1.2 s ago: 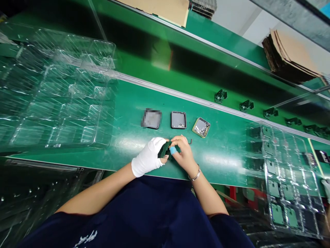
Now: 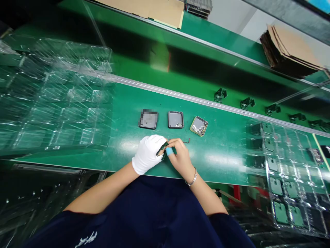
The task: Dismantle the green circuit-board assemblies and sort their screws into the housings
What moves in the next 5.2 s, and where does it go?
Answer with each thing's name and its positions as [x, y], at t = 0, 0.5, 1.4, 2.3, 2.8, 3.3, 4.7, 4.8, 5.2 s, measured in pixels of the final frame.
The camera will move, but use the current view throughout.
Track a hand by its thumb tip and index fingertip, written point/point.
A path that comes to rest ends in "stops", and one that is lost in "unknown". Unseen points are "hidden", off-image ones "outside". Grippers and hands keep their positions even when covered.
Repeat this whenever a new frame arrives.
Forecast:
black L-shaped hex key: [186, 142] [186, 142] [186, 142] [186, 142] [186, 142] [186, 142] [172, 140] [171, 142] [169, 143]
left hand: [164, 146]/[167, 143] [164, 148]/[164, 138] [155, 140]/[157, 136] [161, 141]/[160, 144] [164, 155]/[161, 136] [165, 152]/[167, 142] [158, 152]/[157, 139] stops
right hand: [169, 148]/[167, 149] [179, 127]/[175, 127] [179, 120]/[176, 121] [163, 142]/[162, 144] [174, 147]/[173, 149] [173, 147]/[168, 148] [179, 142]/[173, 141] [178, 144]/[172, 143] [175, 146]/[168, 145]

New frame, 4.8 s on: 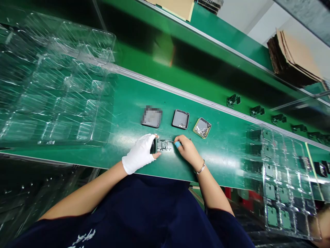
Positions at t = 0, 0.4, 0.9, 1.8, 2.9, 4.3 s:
green circuit-board assembly: [161, 145] [161, 145] [160, 146] [165, 146] [170, 150] [168, 147]
black L-shaped hex key: [173, 142] [170, 143] [170, 144] [189, 141] stops
left hand: [159, 151]/[159, 137] [160, 151]/[159, 137] [160, 151]/[159, 137] [166, 153]/[166, 136] [172, 147]/[167, 151] [166, 140]/[167, 132]
right hand: [180, 144]/[174, 143] [176, 147]/[170, 145] [175, 148]/[169, 147] [178, 148]/[173, 147] [175, 147]/[170, 145] [177, 140]/[176, 135]

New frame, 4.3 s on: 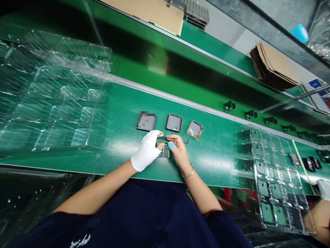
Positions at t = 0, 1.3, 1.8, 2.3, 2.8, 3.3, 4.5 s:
green circuit-board assembly: [163, 149] [209, 98] stops
green circuit-board assembly: hidden hidden hidden outside [161, 144] [164, 148] [163, 147]
right hand: [171, 142]/[170, 137] [210, 109]/[211, 104] unknown

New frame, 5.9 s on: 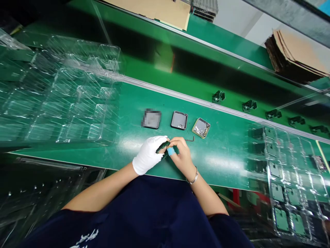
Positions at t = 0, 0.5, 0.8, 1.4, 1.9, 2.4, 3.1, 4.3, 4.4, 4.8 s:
green circuit-board assembly: [165, 148] [167, 146] [165, 145] [164, 145] [164, 145] [166, 147] [167, 152] [164, 146] [162, 144] [162, 142]
black L-shaped hex key: [188, 140] [188, 140] [188, 140] [188, 140] [188, 140] [188, 140] [188, 140] [181, 139] [175, 143] [172, 139]
left hand: [165, 146]/[170, 141] [168, 149]/[169, 139] [166, 147]/[165, 135] [162, 142]/[162, 141] [164, 153]/[161, 156] [167, 150]/[169, 140] [166, 146]/[168, 146] [161, 152]/[163, 139] [158, 151]/[161, 137] [159, 151]/[161, 137]
right hand: [171, 147]/[169, 148] [174, 143]/[171, 142] [186, 124]/[180, 125] [170, 136]/[170, 137] [166, 155]/[168, 156] [175, 146]/[173, 148] [175, 149]/[170, 148] [185, 143]/[179, 142] [180, 145]/[175, 145] [177, 147]/[172, 146]

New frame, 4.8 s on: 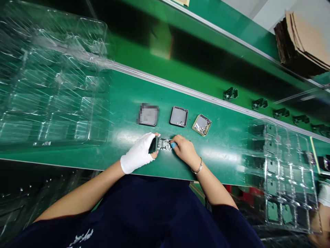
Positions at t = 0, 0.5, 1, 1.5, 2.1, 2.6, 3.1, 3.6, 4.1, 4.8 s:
green circuit-board assembly: [161, 144] [161, 141] [160, 141] [160, 140] [159, 140] [172, 147] [182, 158] [182, 158] [169, 153] [167, 148]
black L-shaped hex key: [172, 141] [171, 142] [171, 143] [172, 144] [181, 138] [189, 137] stops
left hand: [157, 150]/[160, 136] [156, 151]/[160, 136] [157, 150]/[160, 137] [156, 151]/[160, 137] [158, 151]/[160, 137] [165, 151]/[165, 134] [164, 152]/[164, 137] [182, 151]/[180, 156] [167, 146]/[161, 154] [167, 143]/[171, 140]
right hand: [176, 145]/[171, 144] [175, 148]/[170, 148] [176, 149]/[171, 149] [174, 149]/[171, 151] [178, 145]/[173, 143] [173, 152]/[167, 149] [207, 129]/[200, 127] [186, 149]/[183, 152] [173, 150]/[171, 148] [172, 144]/[170, 144]

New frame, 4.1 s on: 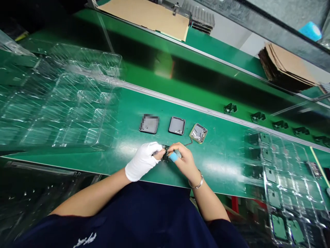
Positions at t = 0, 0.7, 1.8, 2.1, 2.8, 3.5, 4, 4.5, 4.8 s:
green circuit-board assembly: [166, 154] [164, 152] [165, 152] [167, 155] [210, 100] stops
green circuit-board assembly: hidden hidden hidden hidden hidden [1, 56] [154, 158] [165, 156] [163, 154]
left hand: [165, 150]/[160, 157] [165, 148]/[169, 146] [164, 146]/[165, 141] [153, 141]/[153, 143] [104, 116]/[110, 119] [9, 61]/outside [146, 161]/[160, 160] [143, 130]/[143, 130] [142, 134]/[142, 135]
right hand: [170, 153]/[168, 152] [170, 150]/[168, 150] [175, 147]/[174, 144] [164, 163]/[170, 145] [218, 90]/[213, 98] unknown

